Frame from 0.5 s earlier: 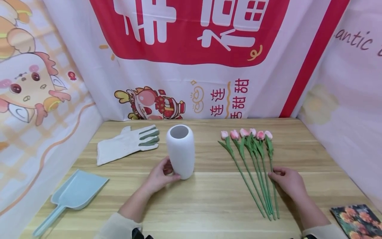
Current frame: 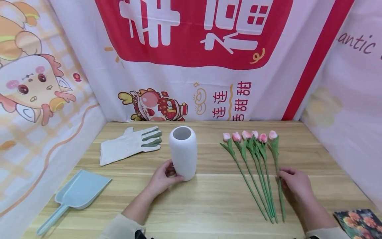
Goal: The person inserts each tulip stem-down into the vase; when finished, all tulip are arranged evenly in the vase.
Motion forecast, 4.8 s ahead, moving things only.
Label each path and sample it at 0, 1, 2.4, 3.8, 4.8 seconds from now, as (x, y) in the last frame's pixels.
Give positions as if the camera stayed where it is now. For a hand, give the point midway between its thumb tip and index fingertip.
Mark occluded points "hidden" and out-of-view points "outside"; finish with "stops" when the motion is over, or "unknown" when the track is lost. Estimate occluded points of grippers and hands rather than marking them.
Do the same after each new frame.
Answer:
pale pink tulip: (279, 173) (245, 122) (206, 98) (180, 120) (180, 120)
right hand: (275, 170) (238, 126) (192, 123) (250, 144) (262, 166)

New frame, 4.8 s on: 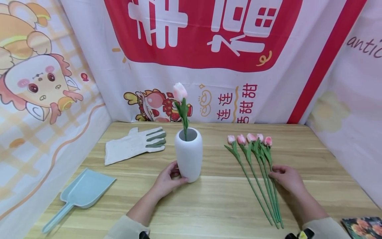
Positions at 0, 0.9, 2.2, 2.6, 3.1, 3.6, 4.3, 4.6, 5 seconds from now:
bright pink tulip: (272, 177) (278, 172) (267, 135) (260, 122) (244, 112) (229, 100) (200, 110) (194, 122) (194, 122)
right hand: (267, 170) (270, 162) (264, 133) (256, 120) (236, 113) (214, 112) (194, 125) (195, 124) (208, 126)

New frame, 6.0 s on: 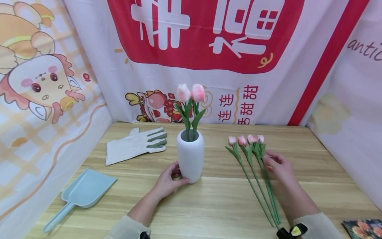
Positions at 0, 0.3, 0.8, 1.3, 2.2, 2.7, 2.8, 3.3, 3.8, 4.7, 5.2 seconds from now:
whitish pink tulip: (267, 177) (267, 177) (269, 176) (271, 176) (274, 164) (263, 146) (263, 143) (259, 125) (252, 119) (212, 111) (191, 118)
right hand: (260, 154) (264, 163) (262, 169) (265, 168) (270, 155) (263, 143) (262, 140) (256, 124) (245, 119) (201, 128) (189, 133)

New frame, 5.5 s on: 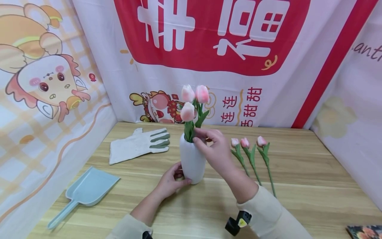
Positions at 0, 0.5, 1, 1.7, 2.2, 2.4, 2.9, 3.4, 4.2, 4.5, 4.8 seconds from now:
pink tulip: (270, 175) (270, 175) (270, 175) (270, 175) (273, 179) (273, 179) (275, 178) (274, 164) (271, 139) (269, 131) (264, 124)
right hand: (192, 133) (211, 134) (246, 143) (267, 163) (265, 171) (265, 171) (268, 170) (271, 156) (269, 137) (266, 128) (257, 123)

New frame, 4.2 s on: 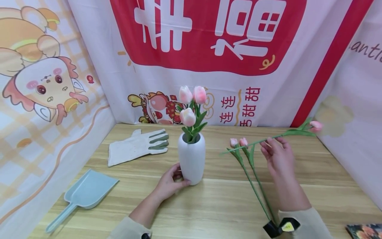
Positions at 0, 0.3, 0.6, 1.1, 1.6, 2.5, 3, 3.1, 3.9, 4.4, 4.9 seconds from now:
pink tulip: (269, 139) (266, 130) (261, 124) (252, 117) (232, 107) (207, 120) (207, 123) (207, 123) (202, 125) stops
right hand: (268, 137) (264, 128) (255, 123) (235, 120) (214, 120) (200, 128) (201, 129) (201, 129) (212, 133) (239, 146) (251, 163)

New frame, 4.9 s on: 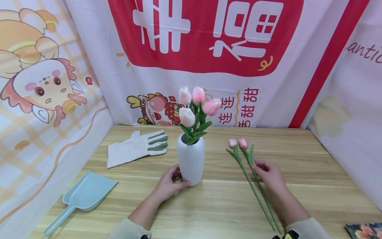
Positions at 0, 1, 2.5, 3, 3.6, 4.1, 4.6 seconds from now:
rosy pink tulip: (257, 179) (256, 177) (261, 136) (265, 129) (252, 123) (234, 119) (205, 123)
right hand: (250, 163) (251, 173) (262, 133) (256, 127) (231, 128) (213, 133) (196, 139)

